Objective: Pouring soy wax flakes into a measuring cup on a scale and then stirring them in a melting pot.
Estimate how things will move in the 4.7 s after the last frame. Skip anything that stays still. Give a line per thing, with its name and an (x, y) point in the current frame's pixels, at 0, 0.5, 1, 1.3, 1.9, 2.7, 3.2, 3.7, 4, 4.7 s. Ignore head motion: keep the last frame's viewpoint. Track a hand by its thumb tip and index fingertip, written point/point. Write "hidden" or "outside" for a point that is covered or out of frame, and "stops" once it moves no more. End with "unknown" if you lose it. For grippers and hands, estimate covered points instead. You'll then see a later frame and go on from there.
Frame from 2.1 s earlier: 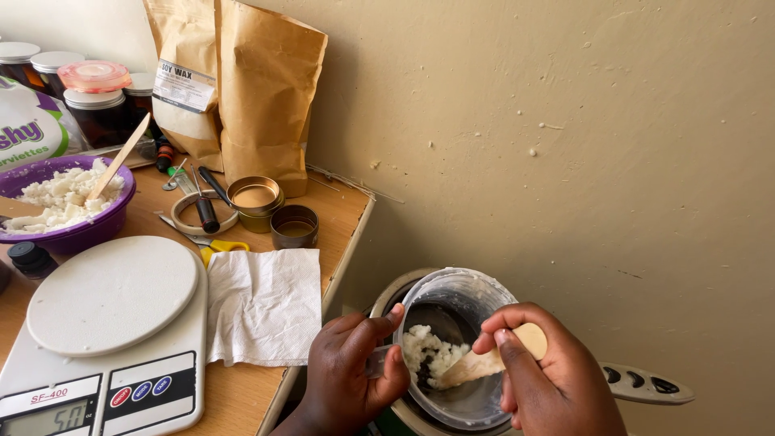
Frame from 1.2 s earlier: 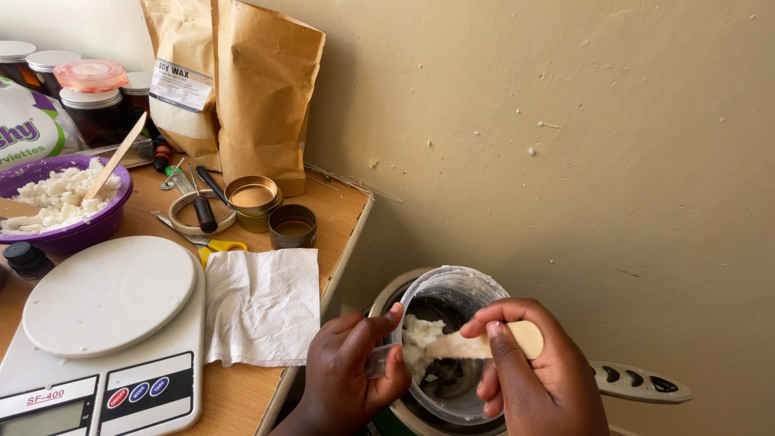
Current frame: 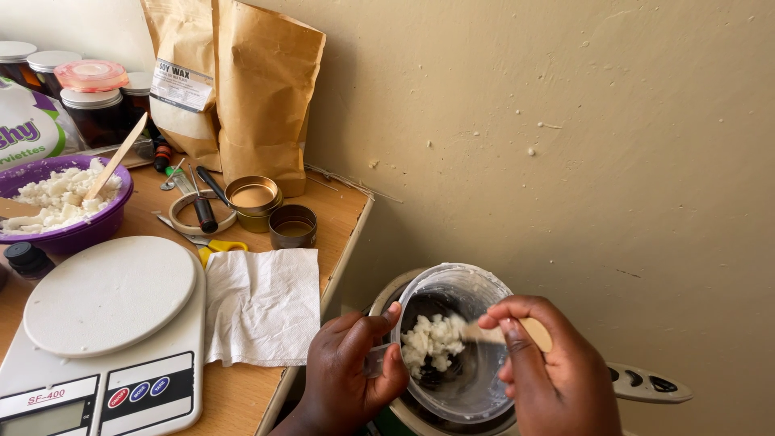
wooden stirring stick: (501, 334) (488, 347) (496, 326) (477, 331) (474, 324) (495, 334) (518, 316) (480, 328) (478, 342) (495, 344)
right hand: (510, 322)/(486, 324) (507, 324)/(486, 326) (509, 312)/(483, 312) (505, 314)/(491, 311) (496, 313)/(486, 309) (494, 337)/(465, 330) (547, 306)/(537, 296) (506, 313)/(489, 305) (499, 327)/(480, 321) (505, 334)/(478, 330)

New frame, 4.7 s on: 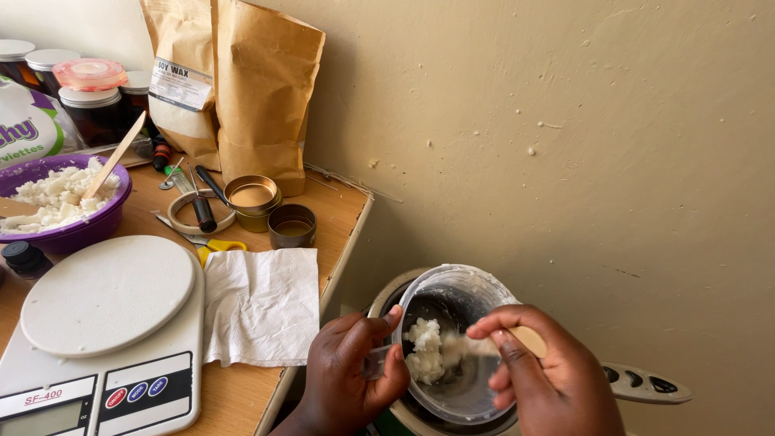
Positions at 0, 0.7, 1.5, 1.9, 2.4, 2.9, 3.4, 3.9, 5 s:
wooden stirring stick: (494, 345) (485, 352) (509, 335) (483, 356) (487, 358) (480, 366) (491, 318) (494, 321) (478, 319)
right hand: (504, 335)/(478, 331) (491, 335)/(468, 345) (517, 332)/(491, 329) (488, 341)/(467, 339) (497, 337)/(475, 336) (470, 366)/(445, 356) (507, 305)/(487, 305) (519, 302)/(510, 284) (511, 301)/(484, 295)

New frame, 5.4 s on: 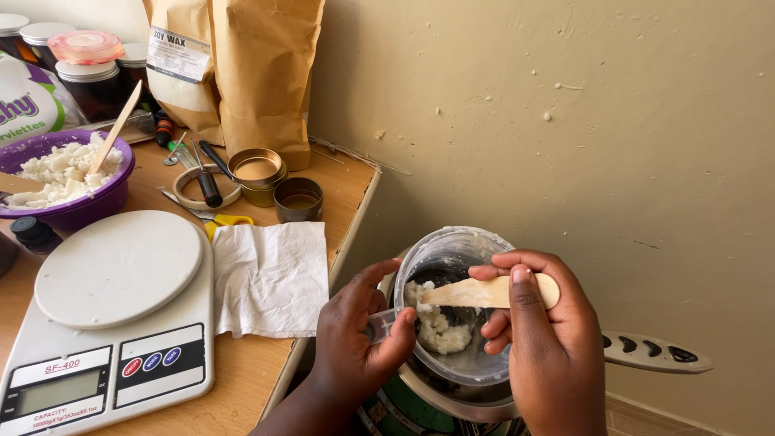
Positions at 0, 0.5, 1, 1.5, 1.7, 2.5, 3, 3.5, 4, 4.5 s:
clear plastic measuring cup: (458, 306) (471, 314) (471, 323) stops
wooden stirring stick: (489, 293) (532, 297) (496, 303) (491, 323) (506, 311) (494, 307) (508, 308) (498, 327) (514, 296) (519, 292)
left hand: (410, 310)/(400, 268) (415, 319)/(408, 276) (419, 327)/(416, 282) (426, 328)/(417, 282) (426, 327)/(418, 283) (427, 330)/(417, 284) (424, 328)/(416, 284) stops
right hand: (525, 271)/(495, 268) (580, 275)/(551, 265) (538, 279)/(515, 271) (506, 296)/(483, 293) (517, 304)/(490, 297) (528, 277)/(494, 293) (516, 292)/(489, 307) (518, 294)/(492, 318) (523, 292)/(497, 291) (567, 276)/(541, 279)

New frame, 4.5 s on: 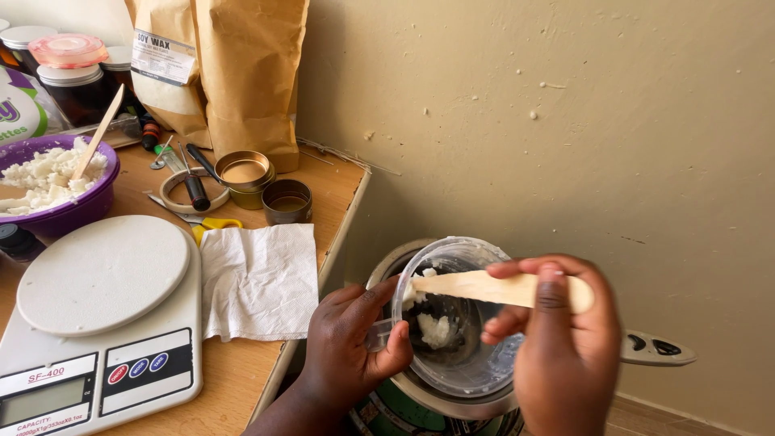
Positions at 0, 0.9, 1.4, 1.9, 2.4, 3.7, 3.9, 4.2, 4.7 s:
wooden stirring stick: (504, 288) (507, 294) (484, 308) (495, 306) (478, 306) (499, 316) (485, 318) (492, 298) (477, 322)
right hand: (549, 271)/(525, 275) (514, 288)/(487, 292) (520, 272)/(492, 291) (496, 306)/(471, 307) (500, 278)/(472, 295) (520, 280)/(489, 304) (493, 291)/(472, 310) (489, 297)/(462, 294) (481, 304)/(460, 318)

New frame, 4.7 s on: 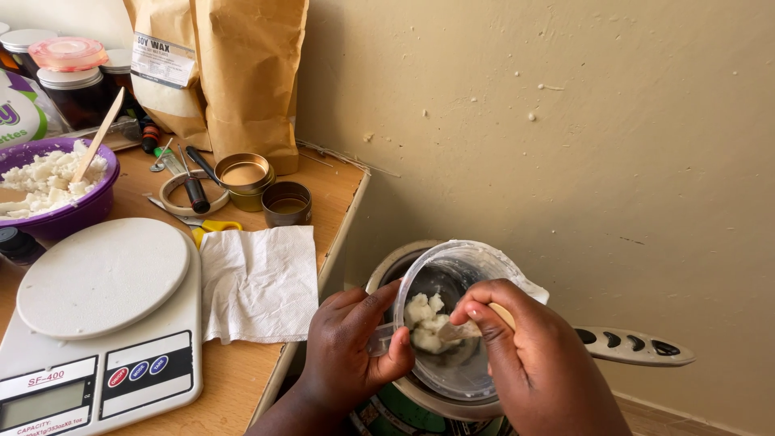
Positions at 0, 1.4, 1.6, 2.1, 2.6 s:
wooden stirring stick: (477, 323) (500, 292) (483, 301) (485, 321) (515, 291)
right hand: (481, 306)/(460, 319) (504, 292)/(477, 293) (511, 277)/(481, 287) (497, 298)/(478, 314) (552, 273)/(520, 279)

